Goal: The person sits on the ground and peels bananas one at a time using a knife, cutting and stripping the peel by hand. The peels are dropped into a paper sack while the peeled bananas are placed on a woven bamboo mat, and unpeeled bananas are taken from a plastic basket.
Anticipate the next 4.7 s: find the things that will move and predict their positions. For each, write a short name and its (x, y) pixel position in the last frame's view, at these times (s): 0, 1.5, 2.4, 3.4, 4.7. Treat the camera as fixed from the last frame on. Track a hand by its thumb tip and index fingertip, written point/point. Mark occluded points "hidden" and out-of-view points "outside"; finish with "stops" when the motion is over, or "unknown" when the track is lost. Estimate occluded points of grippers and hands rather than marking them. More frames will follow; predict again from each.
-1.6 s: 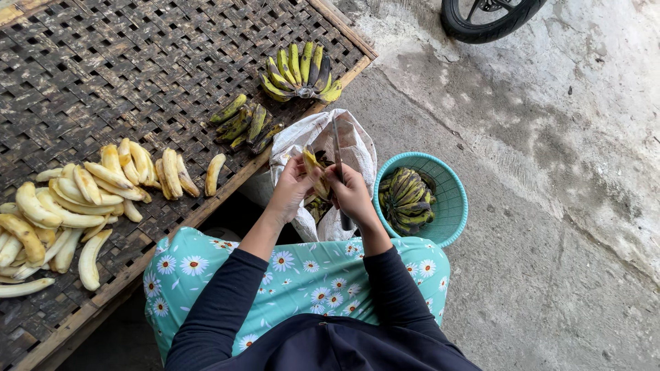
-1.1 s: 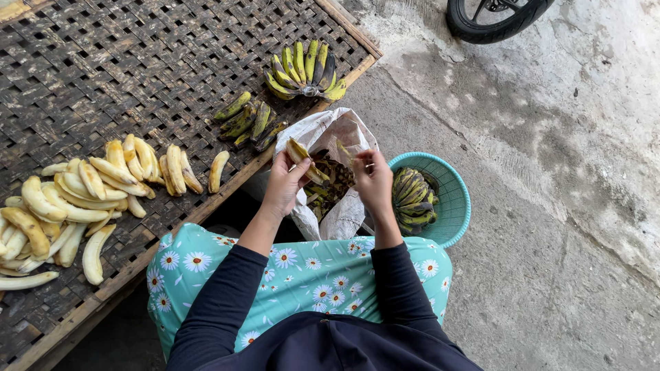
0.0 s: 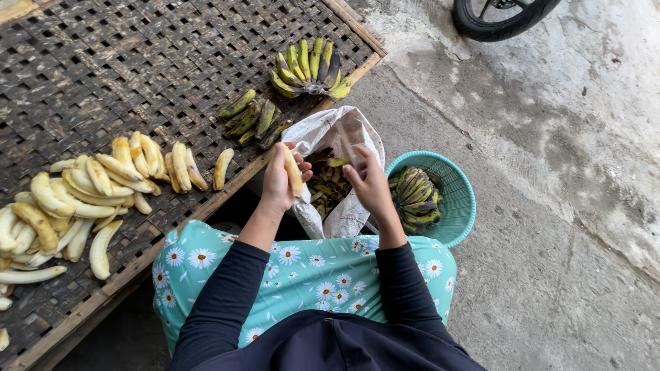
kitchen knife: (353, 157) (297, 180) (343, 150) (344, 153) (352, 191)
small yellowish banana: (293, 171) (291, 178) (242, 141) (204, 157) (204, 157)
small blotchy banana: (265, 117) (265, 117) (265, 117) hidden (326, 170)
left hand: (280, 146)/(295, 147) (275, 156)/(288, 154) (249, 153)/(236, 148) (261, 116)/(251, 94) (315, 165)/(328, 167)
right hand: (348, 166)/(354, 150) (303, 195)/(298, 169) (347, 167)/(356, 140) (349, 172)/(357, 149) (344, 172)/(339, 167)

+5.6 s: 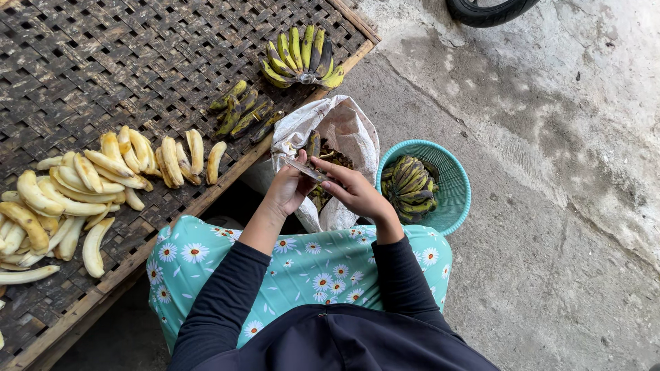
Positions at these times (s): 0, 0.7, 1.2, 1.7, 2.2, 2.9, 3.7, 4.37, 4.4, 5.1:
kitchen knife: (307, 171) (351, 157) (330, 159) (342, 169) (337, 169) (369, 155) (338, 170) (340, 140) (336, 140) (279, 187)
small blotchy banana: (311, 153) (311, 163) (304, 154) (308, 154) (302, 155) (317, 178) (313, 163) (284, 162) (280, 161) (275, 169)
left hand: (300, 152)/(308, 160) (309, 161)/(317, 158) (313, 163)/(312, 150) (311, 161)/(311, 150) (303, 158)/(296, 146) (312, 179)/(323, 165) (312, 159)/(314, 152) (269, 143)/(276, 138) (263, 142)/(273, 139) (257, 146)/(270, 140)
right hand: (323, 184)/(313, 156) (350, 151)/(351, 129) (323, 167)/(321, 164) (331, 159)/(328, 161) (325, 163)/(326, 166) (360, 147)/(360, 151) (324, 166)/(323, 168) (338, 161)/(349, 148) (336, 163)/(350, 145) (296, 199)/(283, 172)

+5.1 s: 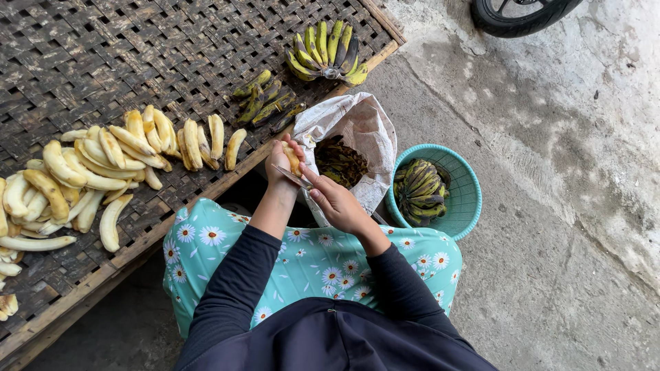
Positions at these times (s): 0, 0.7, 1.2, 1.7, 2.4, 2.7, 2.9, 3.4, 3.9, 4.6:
kitchen knife: (296, 179) (302, 169) (320, 165) (362, 135) (361, 136) (332, 155) (330, 159) (325, 164) (369, 182) (363, 151)
small blotchy banana: (293, 161) (304, 165) (314, 165) (223, 120) (206, 136) stops
small dark green banana: (253, 106) (253, 106) (253, 106) (253, 106) (263, 90) (333, 146) (333, 149) (334, 157) (343, 167) (340, 156)
left hand: (275, 137)/(288, 132) (289, 144)/(301, 144) (297, 141)/(315, 136) (231, 126)/(221, 122) (274, 80)/(263, 78) (317, 132)/(320, 129) (315, 139)/(319, 134) (319, 146)/(325, 149) (336, 166)/(346, 159) (341, 166)/(339, 148)
right hand: (312, 193)/(301, 165) (316, 183)/(310, 156) (322, 173)/(319, 145) (365, 155)/(375, 126) (362, 154)/(377, 125) (341, 172)/(353, 138) (335, 177)/(344, 144) (331, 178)/(343, 151) (366, 151)/(362, 147) (346, 156)/(346, 155)

